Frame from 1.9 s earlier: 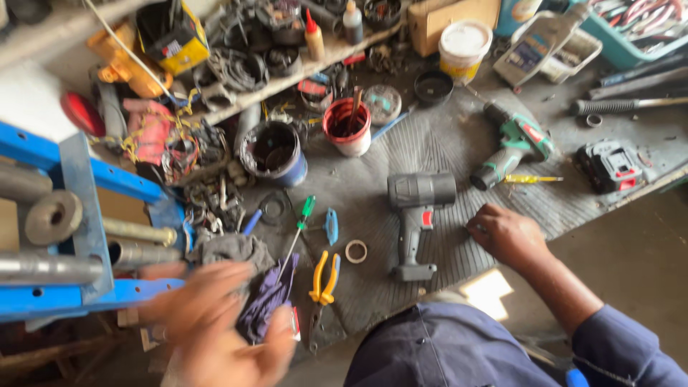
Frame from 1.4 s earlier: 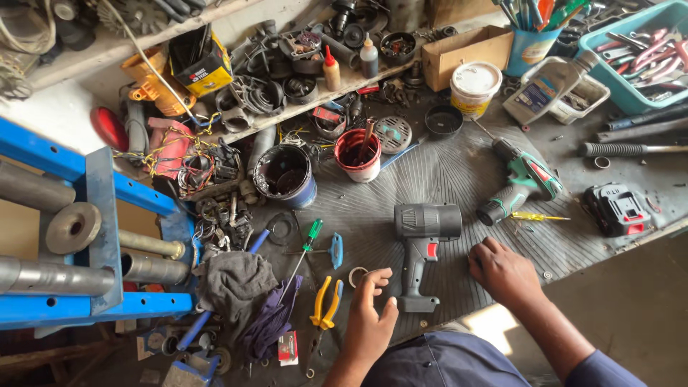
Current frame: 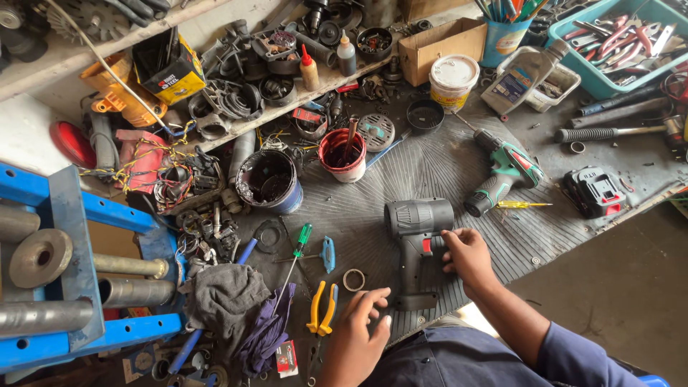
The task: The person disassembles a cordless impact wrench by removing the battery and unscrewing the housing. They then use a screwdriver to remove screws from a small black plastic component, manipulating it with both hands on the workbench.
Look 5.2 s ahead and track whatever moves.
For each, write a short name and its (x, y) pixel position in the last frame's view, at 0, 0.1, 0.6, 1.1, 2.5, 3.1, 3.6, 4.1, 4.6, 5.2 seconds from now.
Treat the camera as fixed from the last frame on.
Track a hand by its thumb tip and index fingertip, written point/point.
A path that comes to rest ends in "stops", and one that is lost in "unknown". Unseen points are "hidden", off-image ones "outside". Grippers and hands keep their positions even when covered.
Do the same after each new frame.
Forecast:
black cordless impact wrench: (414, 239) (413, 238) (420, 233) (428, 229) (431, 217) (431, 217) (431, 217) (426, 226) stops
left hand: (388, 323)/(387, 294) (391, 316)/(385, 286) (395, 270)/(390, 263) (422, 264)/(407, 262) (384, 257)/(373, 249) (446, 243)/(444, 232) (462, 260)/(461, 258) (399, 239)/(393, 231) (400, 231)/(395, 230) (397, 235)/(394, 236)
right hand: (441, 226)/(444, 229) (441, 227)/(448, 223) (444, 223)/(441, 222) (443, 228)/(450, 231) (466, 69)/(466, 70) (463, 236)/(453, 225) (478, 257)/(467, 248) (461, 190)/(451, 184) (450, 195)/(444, 190) (451, 199)/(444, 193)

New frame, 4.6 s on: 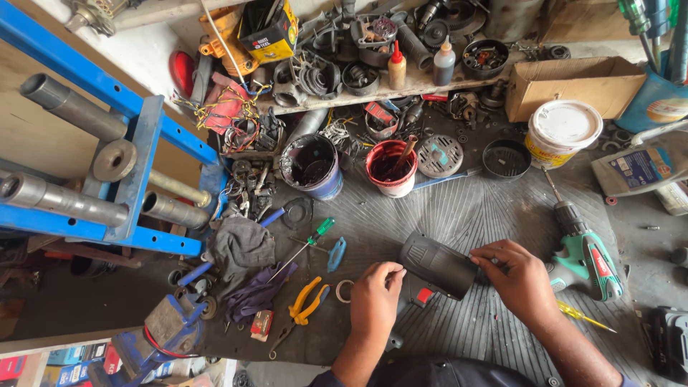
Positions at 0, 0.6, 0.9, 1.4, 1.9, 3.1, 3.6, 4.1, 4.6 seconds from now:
left hand: (403, 272)/(398, 268) (400, 273)/(399, 272) (404, 271)/(400, 275) (403, 271)/(395, 274) (390, 277)/(385, 281) (407, 273)/(400, 275) (405, 270)/(398, 272) (387, 275)/(383, 274) (379, 282)/(377, 277)
right hand: (477, 261)/(474, 252) (477, 265)/(474, 254) (477, 266)/(475, 257) (478, 264)/(476, 257) (476, 268)/(470, 259) (474, 266)/(474, 261) (470, 266)/(471, 264) (533, 168)/(539, 165) (549, 119)/(539, 111)

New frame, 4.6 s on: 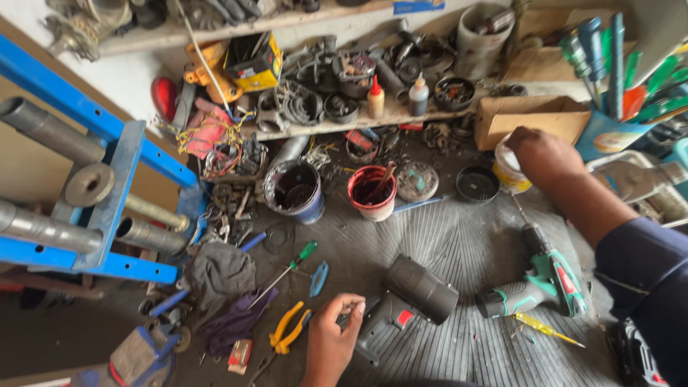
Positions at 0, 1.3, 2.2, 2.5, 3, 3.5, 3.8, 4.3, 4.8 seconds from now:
black cordless impact wrench: (406, 302) (413, 321) (413, 319) (413, 319) (413, 319) (413, 319) (413, 319) (411, 325) (418, 327)
left hand: (362, 306)/(359, 301) (371, 338)/(372, 303) (427, 352)/(433, 346) (422, 359)/(427, 352) (397, 358)/(400, 355) (376, 342)/(381, 340) (382, 343)/(387, 340) (327, 321)/(328, 318) (332, 325)/(334, 324)
right hand: (512, 149)/(503, 142) (516, 158)/(514, 149) (444, 365)/(441, 352) (435, 376)/(429, 362) (408, 376)/(409, 368) (390, 365)/(388, 350) (387, 365)/(386, 352) (448, 312)/(449, 305) (449, 295)/(447, 293)

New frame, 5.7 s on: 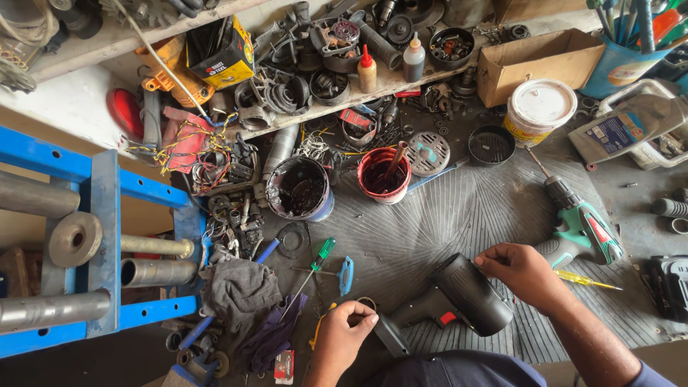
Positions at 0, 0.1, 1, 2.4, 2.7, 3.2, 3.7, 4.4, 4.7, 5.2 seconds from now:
black cordless impact wrench: (454, 300) (455, 300) (452, 299) (462, 299) (462, 300) (463, 297) (463, 301) (463, 302) (467, 294) (477, 293)
left hand: (375, 317)/(371, 315) (375, 315)/(371, 315) (391, 334)/(378, 305) (408, 336)/(384, 304) (408, 338)/(383, 303) (407, 337)/(383, 303) (407, 336)/(383, 302) (404, 335)/(382, 303) (369, 338)/(364, 321) (330, 264)/(316, 246)
right hand: (480, 263)/(480, 264) (479, 263)/(480, 266) (475, 252)/(493, 242) (536, 108)/(547, 101) (482, 205)/(480, 199) (427, 324)/(425, 319) (419, 323)/(414, 317) (425, 331)/(429, 330) (428, 328)/(427, 309) (424, 320)/(418, 290)

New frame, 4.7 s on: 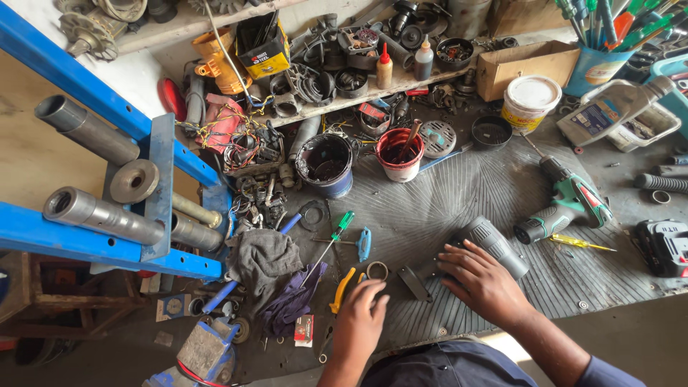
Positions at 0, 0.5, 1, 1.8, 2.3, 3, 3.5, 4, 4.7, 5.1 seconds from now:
black cordless impact wrench: (478, 245) (485, 245) (484, 246) (484, 247) (485, 248) (490, 243) stops
green-handled screwdriver: (332, 240) (340, 229) (383, 251) (415, 267) (421, 284) (430, 268) (427, 271) (430, 262) (423, 261) (427, 268)
left hand: (387, 297)/(382, 282) (351, 227)/(339, 210) (405, 248)/(374, 224) (436, 265)/(425, 246) (461, 279)/(460, 266) (467, 261)/(455, 243) (478, 273)/(461, 241) (461, 258)/(461, 238) (466, 257)/(457, 231) (450, 253)/(466, 250)
right hand: (443, 285)/(442, 267) (439, 279)/(432, 251) (442, 278)/(436, 247) (439, 277)/(435, 251) (439, 277)/(435, 250) (452, 273)/(436, 248) (446, 279)/(437, 265) (445, 270)/(436, 262) (435, 272)/(433, 253) (446, 272)/(437, 266)

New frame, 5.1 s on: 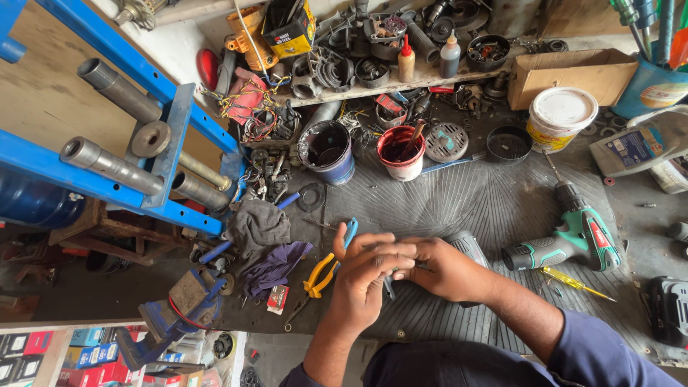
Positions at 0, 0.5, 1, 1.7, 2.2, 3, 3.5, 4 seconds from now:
green-handled screwdriver: (391, 271) (391, 270) (393, 267) (397, 263) (395, 255) hidden hidden hidden
left hand: (394, 261)/(410, 262) (396, 259)/(409, 247) (406, 265)/(408, 243) (402, 264)/(404, 244) (398, 260)/(409, 248) (396, 267)/(393, 283) (400, 267)/(400, 284) (399, 271)/(404, 285)

